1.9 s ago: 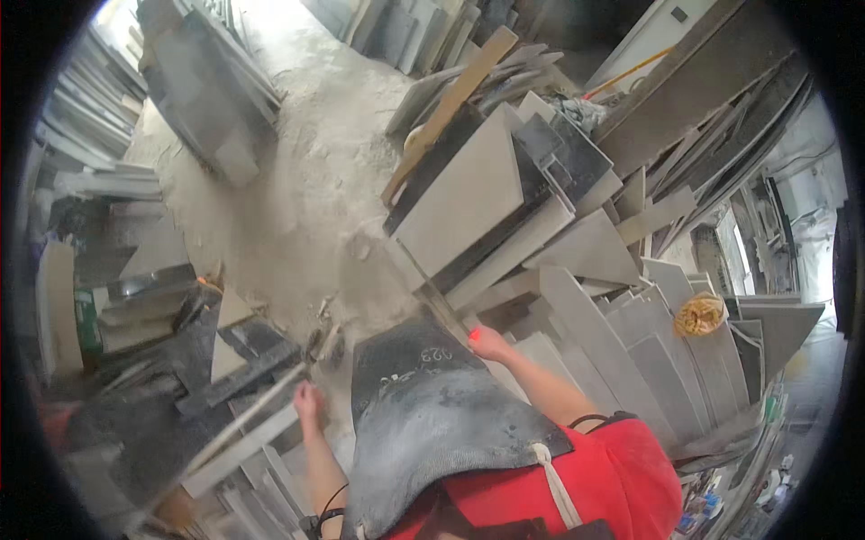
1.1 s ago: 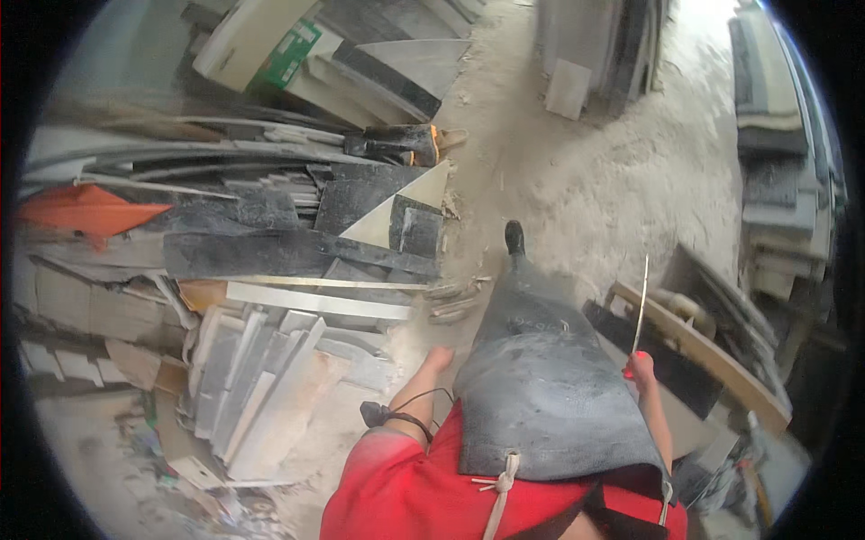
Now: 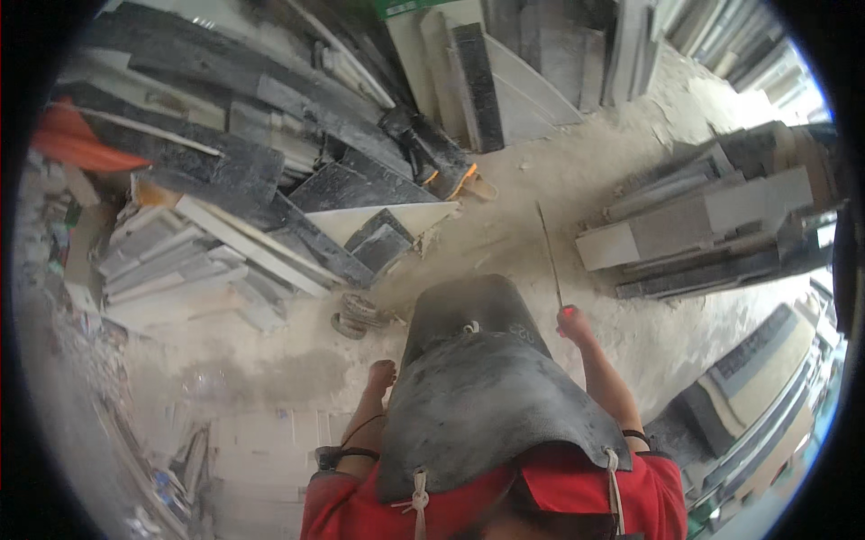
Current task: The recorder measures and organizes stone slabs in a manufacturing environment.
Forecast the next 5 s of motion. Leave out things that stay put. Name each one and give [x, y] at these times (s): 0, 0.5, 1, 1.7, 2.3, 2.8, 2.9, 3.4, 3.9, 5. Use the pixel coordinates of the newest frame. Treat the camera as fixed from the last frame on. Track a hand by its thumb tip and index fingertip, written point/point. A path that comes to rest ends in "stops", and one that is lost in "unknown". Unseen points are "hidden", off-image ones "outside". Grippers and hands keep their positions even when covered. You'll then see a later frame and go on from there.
red tape measure: [568, 313] [572, 339] [558, 307] [529, 316] [521, 300] [493, 255] [495, 259] [516, 279] [498, 274] [532, 297]
long narrow dark stone strip: [270, 213] [270, 213] [270, 213] [255, 200] [252, 249] [207, 259] [204, 248] [221, 244] [220, 234] [248, 232]
cream triangular stone slab: [378, 217] [378, 217] [378, 217] [378, 217] [378, 217] [378, 217] [378, 217] [378, 217] [378, 217] [351, 224]
left hand: [389, 361]/[392, 366] [401, 328]/[399, 327] [338, 263]/[326, 260] [291, 192]/[264, 202] [269, 243]/[249, 257] [224, 253]/[215, 265] [224, 247]/[209, 258] [238, 240]/[222, 251] [232, 230]/[215, 242] [300, 220]/[293, 229]
right hand: [558, 313]/[559, 315] [560, 333]/[564, 332] [545, 313]/[548, 313] [517, 320]/[525, 315] [507, 304]/[514, 298] [484, 262]/[489, 256] [485, 264]/[490, 257] [504, 286]/[511, 278] [489, 279]/[495, 273] [523, 299]/[528, 295]

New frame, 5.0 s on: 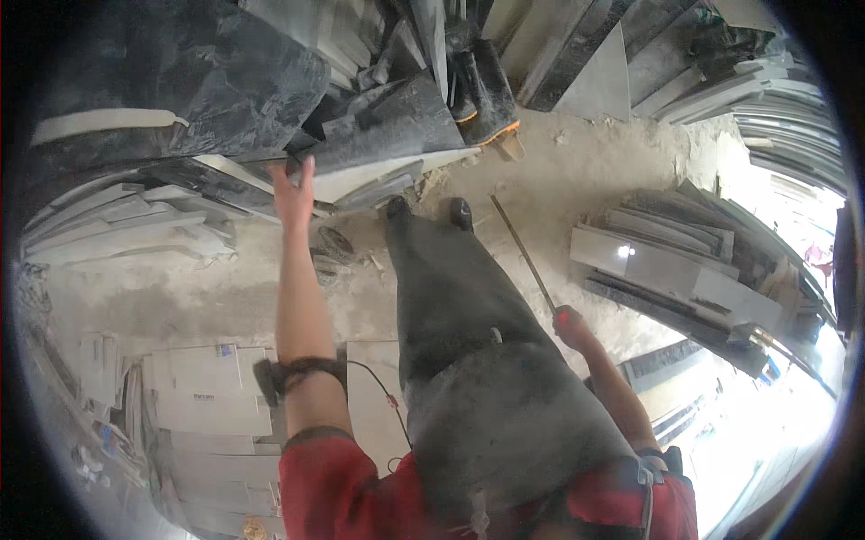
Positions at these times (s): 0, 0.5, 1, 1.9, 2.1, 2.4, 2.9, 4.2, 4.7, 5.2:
red tape measure: [561, 320] [580, 295] [571, 281] [440, 135] [420, 121] [435, 150] [495, 226] [520, 247] stops
cream triangular stone slab: [378, 173] [396, 188] [450, 163] [440, 161] [438, 161] hidden hidden hidden hidden hidden
large dark slab with a chipped edge: [372, 140] [377, 190] [374, 199] [382, 220] [386, 222] [401, 227] stops
dark angular stone slab: [426, 108] [426, 108] [426, 108] [407, 121] [408, 121] [428, 130] [469, 170] [472, 180] [483, 197] [482, 191]
dark rectangular stone slab: hidden [359, 148] [359, 148] [359, 148] [359, 148] [359, 148] [376, 140] [386, 129] [401, 157] [407, 183]
left hand: [309, 159]/[289, 164] [328, 211]/[313, 218] [335, 223]/[320, 229] [355, 271]/[338, 271] [355, 280]/[337, 278] [301, 263]/[306, 268] [327, 127]/[321, 111] [376, 113]/[345, 91] [386, 169]/[368, 162] [398, 220]/[388, 208]
right hand: [554, 320]/[555, 314] [571, 297]/[571, 291] [564, 285]/[564, 276] [440, 132]/[426, 118] [417, 113]/[407, 102] [435, 149]/[425, 133] [494, 229]/[487, 208] [519, 246]/[506, 230] [516, 253]/[508, 239] [513, 253]/[507, 238]

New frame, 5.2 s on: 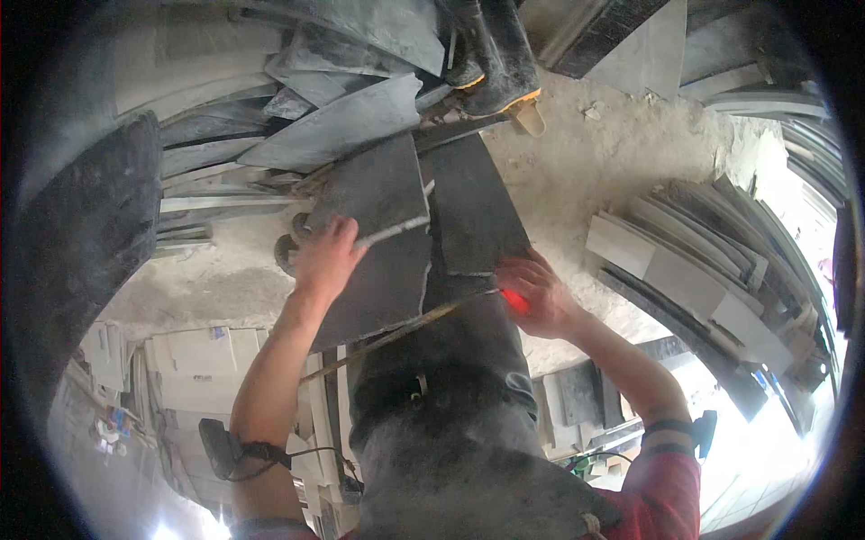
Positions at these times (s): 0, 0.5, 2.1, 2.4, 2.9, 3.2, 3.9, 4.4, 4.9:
red tape measure: [515, 300] [537, 290] [518, 253] [530, 202] [534, 234] [601, 246] [585, 254] [534, 276] [526, 278]
dark rectangular stone slab: [372, 196] [380, 206] [400, 223] [400, 223] [400, 223] [400, 223] [395, 191] [392, 211] [392, 211]
broad dark slab with a pointed corner: [338, 124] [338, 124] [382, 158] [394, 166] [433, 188] [527, 178] [571, 207] [544, 218] [539, 223]
long grey stone offcut: hidden hidden hidden hidden [326, 97] [326, 97] [326, 97] [344, 134] [335, 126]
left hand: [362, 245]/[349, 229] [396, 270]/[371, 263] [344, 190]/[344, 190] [362, 201]/[362, 200] [453, 232]/[454, 221] [496, 240]/[507, 186] [439, 273]/[433, 229] [345, 120]/[331, 105] [322, 86]/[302, 67]
right hand: [508, 301]/[502, 283] [532, 295]/[519, 273] [513, 258]/[505, 222] [514, 210]/[514, 170] [545, 241]/[538, 224] [603, 252]/[599, 237] [574, 254]/[578, 250] [525, 273]/[526, 270] [514, 276]/[519, 271]

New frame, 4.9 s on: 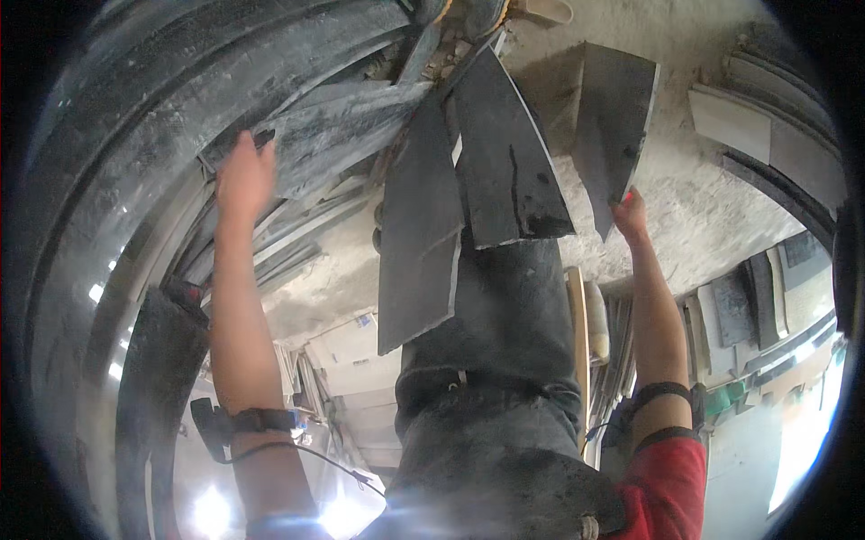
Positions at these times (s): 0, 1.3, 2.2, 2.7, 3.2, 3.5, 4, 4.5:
dark angular stone slab: [507, 162] [507, 162] [507, 162] [507, 162] [507, 162] [507, 162] [501, 143] [430, 178]
broad dark slab with a pointed corner: [615, 128] [614, 131] [613, 117] [619, 111] [643, 100] [630, 106] [620, 105] [612, 127]
long grey stone offcut: [338, 135] [344, 143] [332, 238] [320, 292] [321, 267] [311, 266] [305, 263] [305, 263]
left hand: [269, 140]/[248, 136] [296, 176]/[279, 176] [288, 353]/[277, 347] [295, 361]/[289, 362] [281, 312]/[275, 311] [280, 310]/[270, 318] [533, 243]/[523, 185] [437, 289]/[435, 223]
right hand: [612, 199]/[617, 191] [613, 195]/[616, 183] [605, 190]/[609, 179] [612, 195]/[615, 184] [627, 190]/[626, 181] [618, 190]/[620, 182] [607, 194]/[608, 180] [606, 195]/[609, 183]

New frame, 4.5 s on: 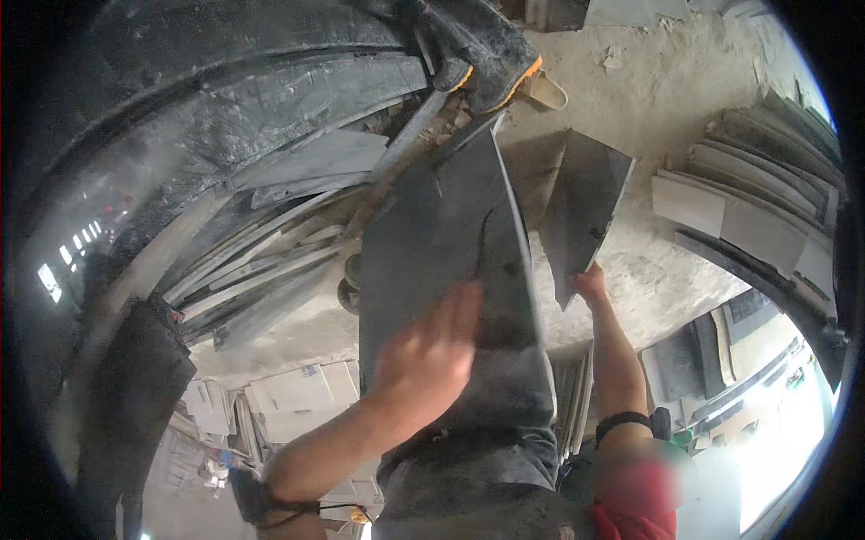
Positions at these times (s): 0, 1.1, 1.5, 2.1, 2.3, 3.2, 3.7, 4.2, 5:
cream triangular stone slab: hidden [472, 173] [472, 173] [472, 173] [472, 173] [472, 173] [472, 173] [472, 173] [396, 190]
large dark slab with a chipped edge: [385, 331] [385, 331] [385, 331] [385, 331] [385, 331] [420, 290] [348, 227] [284, 192] [284, 192]
dark angular stone slab: [480, 250] [318, 180] [337, 161] [337, 161] [337, 161] [337, 161] hidden hidden hidden
dark rectangular stone slab: [399, 243] [399, 243] [416, 240] [359, 200] [339, 190] [344, 144] stops
left hand: [457, 347]/[469, 288] [276, 238]/[249, 240] [468, 312]/[444, 266] [324, 232]/[304, 251] [296, 218]/[274, 238] [437, 372]/[435, 324] [290, 242]/[263, 231] [341, 285]/[313, 254] [298, 263]/[290, 254]

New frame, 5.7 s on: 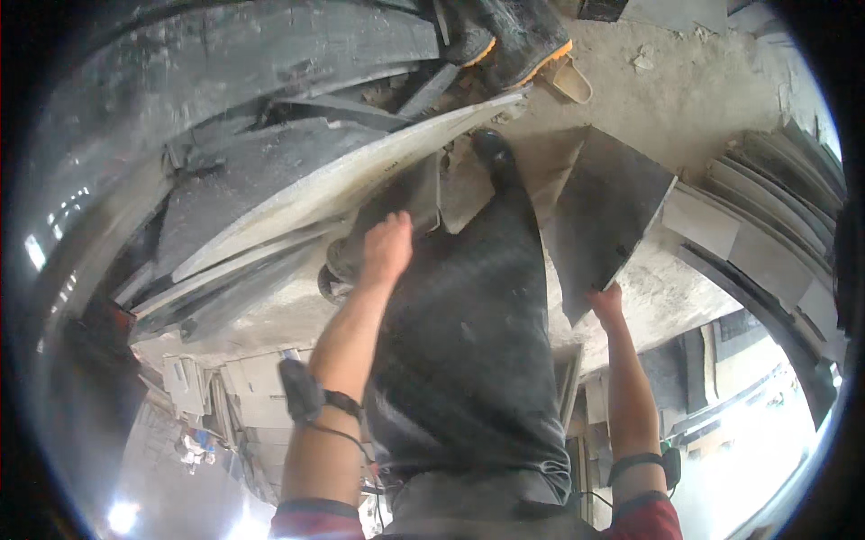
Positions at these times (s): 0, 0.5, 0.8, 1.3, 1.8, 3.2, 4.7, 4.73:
red tape measure: hidden hidden [568, 265] [561, 254] [569, 238] [609, 496] hidden hidden
broad dark slab with a pointed corner: [608, 216] [605, 217] [570, 211] [571, 210] [568, 203] outside [230, 438] [228, 438]
small dark square stone tile: [399, 216] [410, 231] [413, 240] [405, 229] [405, 229] hidden hidden hidden
small dark dusty stone offcut: [403, 178] [359, 189] [359, 189] [359, 189] [359, 189] hidden hidden hidden
left hand: [402, 229]/[401, 223] [386, 286]/[372, 273] [388, 302]/[381, 292] [353, 391]/[349, 385] [356, 362]/[356, 362] [462, 473]/[437, 403] [256, 450]/[263, 441] [253, 450]/[259, 441]
right hand: [590, 286]/[593, 275] [591, 277]/[593, 265] [552, 273]/[557, 262] [552, 263]/[555, 255] [600, 252]/[601, 249] [577, 511]/[589, 494] [205, 440]/[213, 433] [199, 436]/[208, 430]

